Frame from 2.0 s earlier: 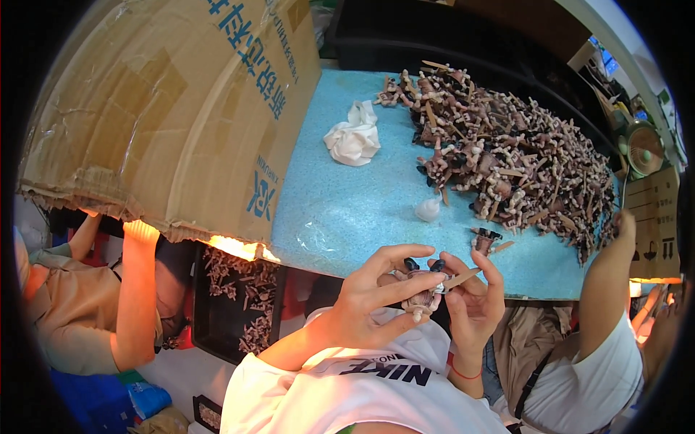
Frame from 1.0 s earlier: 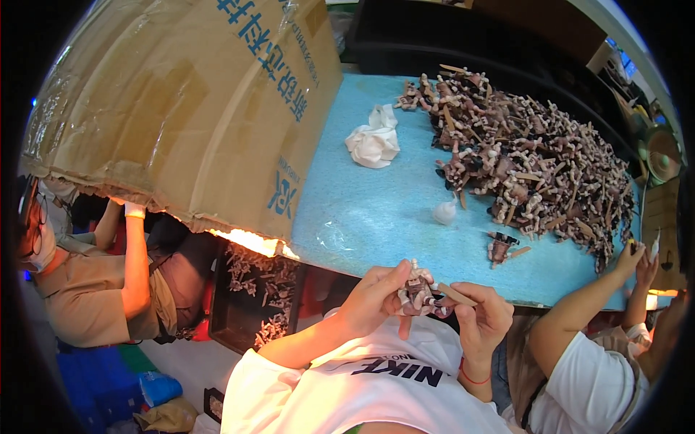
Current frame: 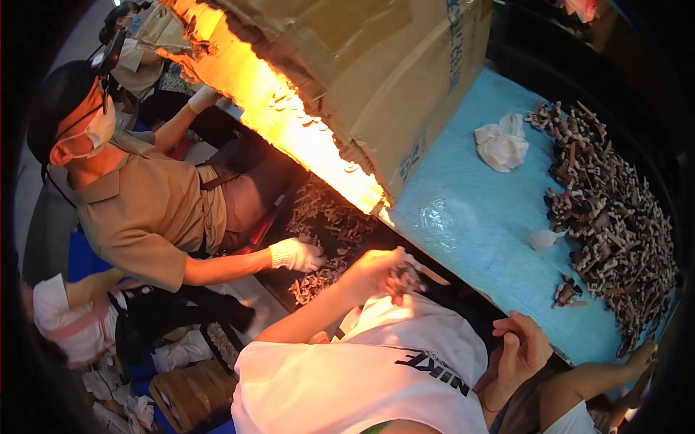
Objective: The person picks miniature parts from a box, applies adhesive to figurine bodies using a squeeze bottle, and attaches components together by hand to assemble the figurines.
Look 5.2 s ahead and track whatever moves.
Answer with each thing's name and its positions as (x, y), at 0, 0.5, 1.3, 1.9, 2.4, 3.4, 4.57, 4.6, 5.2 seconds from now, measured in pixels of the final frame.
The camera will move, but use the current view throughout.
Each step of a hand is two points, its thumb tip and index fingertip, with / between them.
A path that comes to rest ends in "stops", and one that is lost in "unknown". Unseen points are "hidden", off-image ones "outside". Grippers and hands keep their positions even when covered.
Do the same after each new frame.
left hand: (395, 248)/(416, 268) (316, 242)/(328, 246) (434, 282)/(449, 273) (474, 305)/(489, 296) (425, 262)/(431, 251) (357, 122)/(357, 120) (479, 231)/(483, 226) (484, 228)/(488, 222) (479, 274)/(500, 271)
right hand: (504, 332)/(515, 313) (493, 318)/(498, 307) (539, 293)/(543, 281) (531, 249)/(547, 229) (541, 248)/(550, 234) (545, 245)/(553, 230) (527, 245)/(543, 233) (527, 245)/(543, 232) (555, 305)/(575, 289)

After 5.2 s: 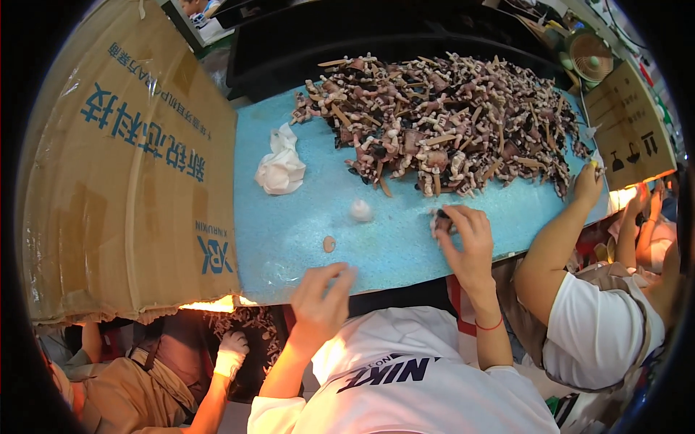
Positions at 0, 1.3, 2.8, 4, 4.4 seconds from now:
brown figurine with tan sword: (442, 224) (337, 286) (346, 277) (347, 286) (349, 285)
translucent glue squeeze bottle: (361, 212) (362, 209) (437, 321) stops
left hand: (342, 285)/(352, 270) (346, 301)/(341, 278) (363, 286)/(333, 274) (367, 293)/(334, 280) (367, 294)/(337, 281)
right hand: (444, 236)/(447, 210) (364, 227)/(366, 196) (420, 342)/(449, 302) (432, 340)/(460, 297) (416, 339)/(444, 301)

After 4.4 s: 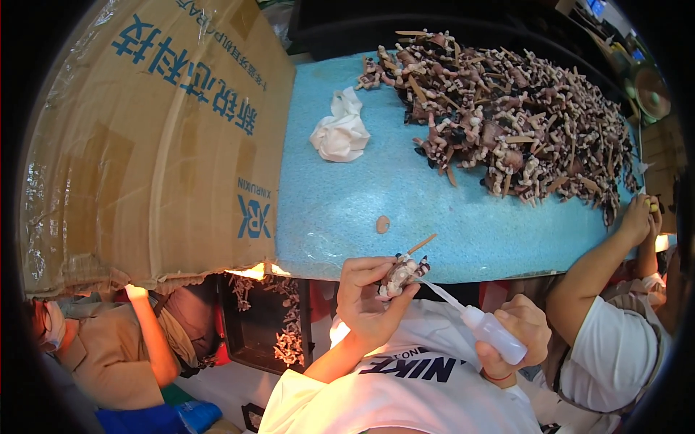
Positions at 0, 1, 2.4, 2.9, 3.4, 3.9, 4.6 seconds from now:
brown figurine with tan sword: (401, 276) (401, 278) (402, 277) (401, 277) (400, 276) (334, 242) (320, 240)
translucent glue squeeze bottle: (493, 334) (496, 332) hidden (488, 331) (494, 327) (480, 227) (454, 207)
left hand: (415, 288)/(389, 270) (415, 292)/(387, 271) (415, 293)/(390, 273) (414, 291)/(390, 272) (413, 290)/(390, 273) (343, 254)/(337, 240) (324, 257)/(326, 234)

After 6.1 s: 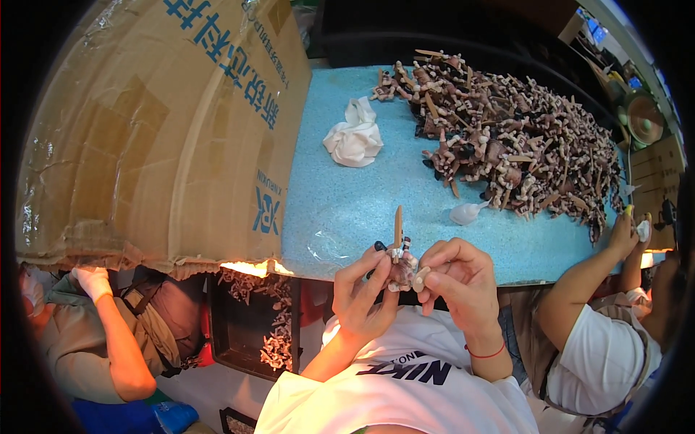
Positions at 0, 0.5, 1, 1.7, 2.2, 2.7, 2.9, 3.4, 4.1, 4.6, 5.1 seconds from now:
brown figurine with tan sword: (402, 268) (405, 267) (408, 267) (418, 268) (427, 274) (428, 272) (430, 270) (430, 267) (433, 268) (437, 275) (442, 279)
left hand: (386, 279)/(386, 260) (389, 278)/(392, 259) (391, 278)/(395, 257) (405, 296)/(410, 250) (422, 294)/(425, 253) (426, 291)/(427, 247) (426, 291)/(429, 245) (423, 294)/(422, 238) (396, 259)/(439, 254) (398, 258)/(441, 263) (441, 300)/(445, 255)
right hand: (429, 277)/(427, 263) (430, 274)/(431, 265) (432, 271)/(432, 264) (439, 279)/(438, 266) (444, 289)/(450, 252) (443, 287)/(446, 243) (445, 284)/(446, 238) (444, 286)/(444, 237) (433, 290)/(447, 253) (441, 291)/(447, 263) (456, 299)/(472, 246)

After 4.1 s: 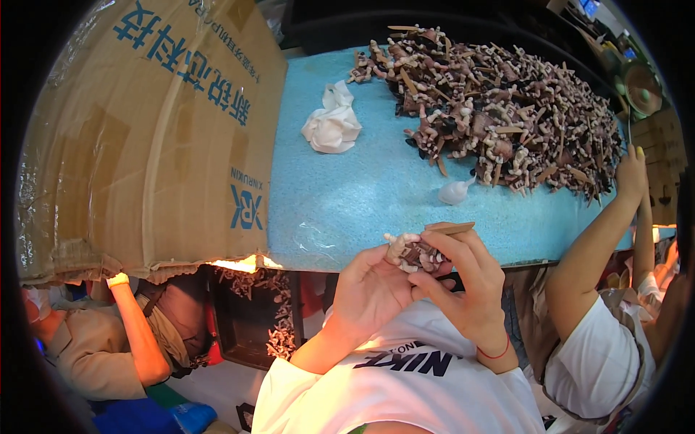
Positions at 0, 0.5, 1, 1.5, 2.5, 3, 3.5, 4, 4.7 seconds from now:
brown figurine with tan sword: (416, 254) (420, 261) (424, 265) (424, 271) (434, 277) (430, 284) (430, 285) (415, 274) (423, 277)
left hand: (376, 246)/(422, 238) (378, 245)/(425, 248) (424, 289)/(429, 239) (435, 296)/(424, 241) (437, 293)/(441, 248) (425, 299)/(439, 252) (434, 297)/(438, 254) (431, 289)/(424, 242) (370, 262)/(421, 254)
right hand: (419, 276)/(429, 237) (427, 278)/(428, 248) (441, 287)/(453, 229) (436, 291)/(440, 237) (448, 288)/(460, 227) (442, 300)/(463, 235) (443, 304)/(467, 226) (433, 288)/(460, 202) (424, 310)/(442, 257)

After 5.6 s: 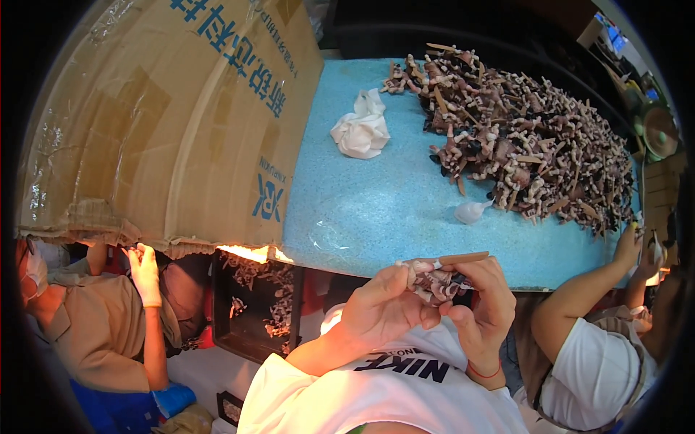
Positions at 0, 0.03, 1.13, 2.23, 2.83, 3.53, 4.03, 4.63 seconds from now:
brown figurine with tan sword: (437, 284) (436, 284) (439, 289) (438, 282) (440, 280) (417, 273) (430, 278) (309, 301)
left hand: (395, 264)/(440, 267) (395, 265)/(443, 268) (416, 307)/(441, 265) (391, 249)/(447, 269) (398, 266)/(445, 271) (419, 299)/(423, 253) (431, 300)/(429, 261) (296, 300)/(309, 290)
right hand: (435, 310)/(455, 267) (436, 310)/(456, 267) (460, 310)/(459, 261) (441, 294)/(463, 276) (446, 289)/(462, 270) (448, 300)/(494, 218) (441, 289)/(444, 242) (436, 299)/(444, 251)

